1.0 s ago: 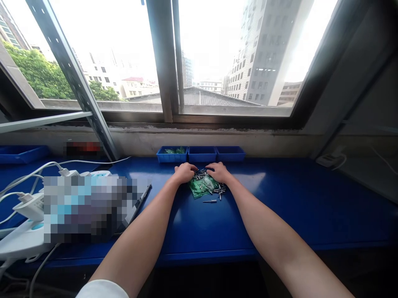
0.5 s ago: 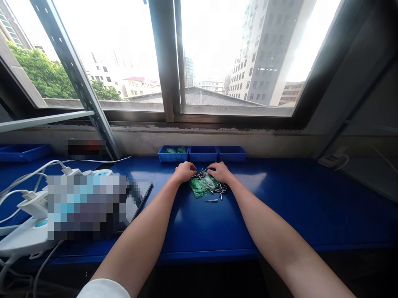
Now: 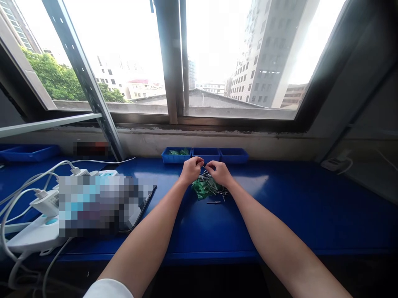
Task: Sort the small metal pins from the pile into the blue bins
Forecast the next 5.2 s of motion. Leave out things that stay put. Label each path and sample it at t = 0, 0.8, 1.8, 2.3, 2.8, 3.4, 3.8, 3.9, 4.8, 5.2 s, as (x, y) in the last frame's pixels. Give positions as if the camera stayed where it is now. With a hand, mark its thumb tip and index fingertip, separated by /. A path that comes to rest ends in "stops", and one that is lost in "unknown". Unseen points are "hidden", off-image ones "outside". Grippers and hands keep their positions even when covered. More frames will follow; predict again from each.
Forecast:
small metal pin: (203, 166) (206, 164) (218, 153) hidden hidden hidden hidden hidden hidden hidden
small metal pin: hidden hidden hidden (193, 176) (202, 167) (206, 165) (209, 158) (212, 157) (211, 154) hidden
left hand: (203, 162)/(204, 162) (205, 165)/(207, 164) (188, 171)/(191, 168) (192, 176)/(193, 176) (198, 165)/(199, 167) (202, 165)/(204, 166) (196, 166)/(198, 163) (194, 168)/(195, 166) (196, 172)/(197, 173) (198, 167)/(199, 168)
right hand: (206, 168)/(205, 169) (209, 165)/(207, 164) (213, 165)/(217, 154) (215, 162)/(219, 153) (207, 167)/(205, 166) (209, 166)/(208, 165) (214, 166)/(211, 159) (216, 166)/(214, 158) (210, 169)/(212, 155) (219, 166)/(225, 154)

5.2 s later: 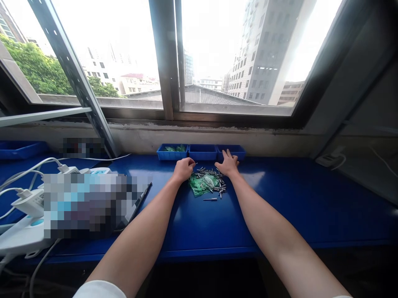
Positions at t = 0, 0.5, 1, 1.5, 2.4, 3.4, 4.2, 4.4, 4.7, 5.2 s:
small metal pin: (196, 164) (201, 164) (206, 158) (216, 148) hidden hidden hidden hidden hidden hidden
small metal pin: hidden hidden hidden hidden hidden (201, 161) (206, 153) (208, 149) (213, 148) (213, 148)
left hand: (194, 165)/(195, 166) (200, 163)/(200, 160) (196, 159)/(196, 157) (187, 162)/(190, 161) (196, 166)/(195, 168) (199, 160)/(198, 164) (195, 162)/(195, 160) (194, 162)/(194, 160) (190, 165)/(192, 163) (198, 170)/(199, 168)
right hand: (216, 163)/(222, 151) (204, 164)/(202, 166) (208, 160)/(207, 157) (210, 165)/(214, 150) (208, 161)/(209, 153) (204, 162)/(203, 160) (207, 161)/(207, 154) (206, 163)/(209, 151) (209, 163)/(212, 150) (210, 165)/(213, 151)

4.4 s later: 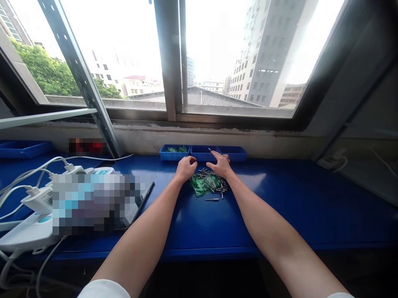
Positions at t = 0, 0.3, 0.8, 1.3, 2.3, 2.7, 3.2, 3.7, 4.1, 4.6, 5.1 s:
small metal pin: (210, 149) (215, 148) (214, 148) (214, 148) (223, 149) (214, 148) hidden hidden hidden hidden hidden
small metal pin: hidden hidden hidden hidden (196, 167) (196, 167) (196, 167) (201, 166) (204, 164) stops
left hand: (196, 162)/(196, 160) (192, 165)/(194, 163) (199, 170)/(200, 168) (199, 170)/(199, 171) (196, 166)/(195, 170) (194, 167)/(194, 170) (194, 167)/(193, 170) (197, 164)/(197, 167) (199, 163)/(200, 165) (203, 165)/(205, 165) (203, 164)/(204, 164)
right hand: (208, 163)/(210, 151) (210, 163)/(214, 150) (211, 165)/(214, 151) (212, 164)/(214, 151) (225, 157)/(226, 149) (217, 158)/(215, 148) (223, 157)/(224, 147) (207, 165)/(205, 162) (208, 165)/(205, 166) (208, 164)/(207, 168) (209, 163)/(207, 164)

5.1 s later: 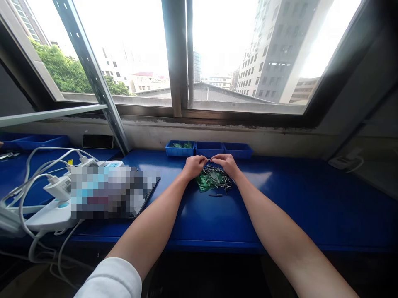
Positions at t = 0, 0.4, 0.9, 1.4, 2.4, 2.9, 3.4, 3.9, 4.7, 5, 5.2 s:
small metal pin: (210, 160) (221, 148) (230, 145) (228, 147) hidden hidden hidden hidden hidden hidden hidden
small metal pin: hidden hidden hidden hidden hidden hidden (206, 159) (211, 160) (214, 150) hidden hidden
left hand: (207, 160)/(208, 160) (192, 154)/(192, 159) (195, 162)/(196, 161) (201, 165)/(201, 166) (201, 164)/(201, 166) (201, 167)/(202, 164) (203, 159)/(205, 159) (209, 161)/(209, 160) (202, 158)/(202, 153) (196, 160)/(197, 157) (196, 162)/(197, 161)
right hand: (213, 159)/(211, 160) (222, 158)/(222, 150) (226, 158)/(231, 148) (230, 156)/(230, 148) (231, 155)/(234, 146) (232, 155)/(235, 145) (217, 160)/(216, 154) (214, 159)/(213, 162) (216, 155)/(214, 151) (214, 155)/(215, 145) (220, 154)/(219, 147)

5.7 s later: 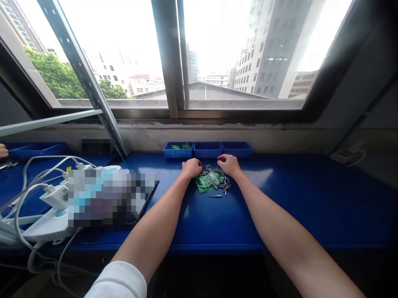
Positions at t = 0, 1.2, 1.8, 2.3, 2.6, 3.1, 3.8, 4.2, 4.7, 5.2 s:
small metal pin: hidden (209, 159) (210, 154) (230, 148) hidden hidden hidden hidden hidden hidden
small metal pin: hidden hidden hidden hidden hidden hidden hidden (195, 168) (210, 162) (208, 158)
left hand: (201, 168)/(202, 169) (203, 158)/(205, 160) (198, 153)/(199, 152) (192, 156)/(193, 155) (194, 157)/(196, 156) (194, 160)/(196, 158) (192, 176)/(193, 175) (194, 172)/(193, 172) (207, 163)/(209, 162) (207, 160)/(207, 157)
right hand: (219, 162)/(217, 160) (213, 157)/(213, 165) (218, 158)/(215, 154) (231, 157)/(233, 147) (231, 156)/(233, 146) (229, 160)/(235, 144) (218, 165)/(218, 166) (217, 163)/(217, 163) (211, 160)/(212, 167) (212, 159)/(210, 158)

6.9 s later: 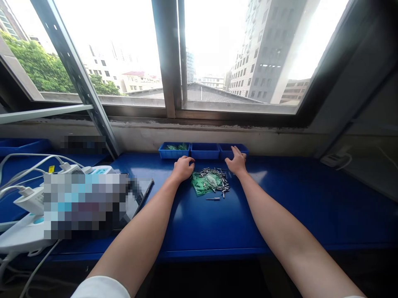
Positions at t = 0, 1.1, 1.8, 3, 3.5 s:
small metal pin: hidden hidden (207, 163) (206, 158) (225, 146)
left hand: (193, 163)/(195, 162) (199, 163)/(200, 161) (205, 163)/(207, 164) (199, 158)/(200, 163) (193, 163)/(192, 162)
right hand: (227, 159)/(231, 147) (214, 161)/(215, 165) (209, 162)/(211, 165) (216, 160)/(212, 159) (222, 164)/(225, 150)

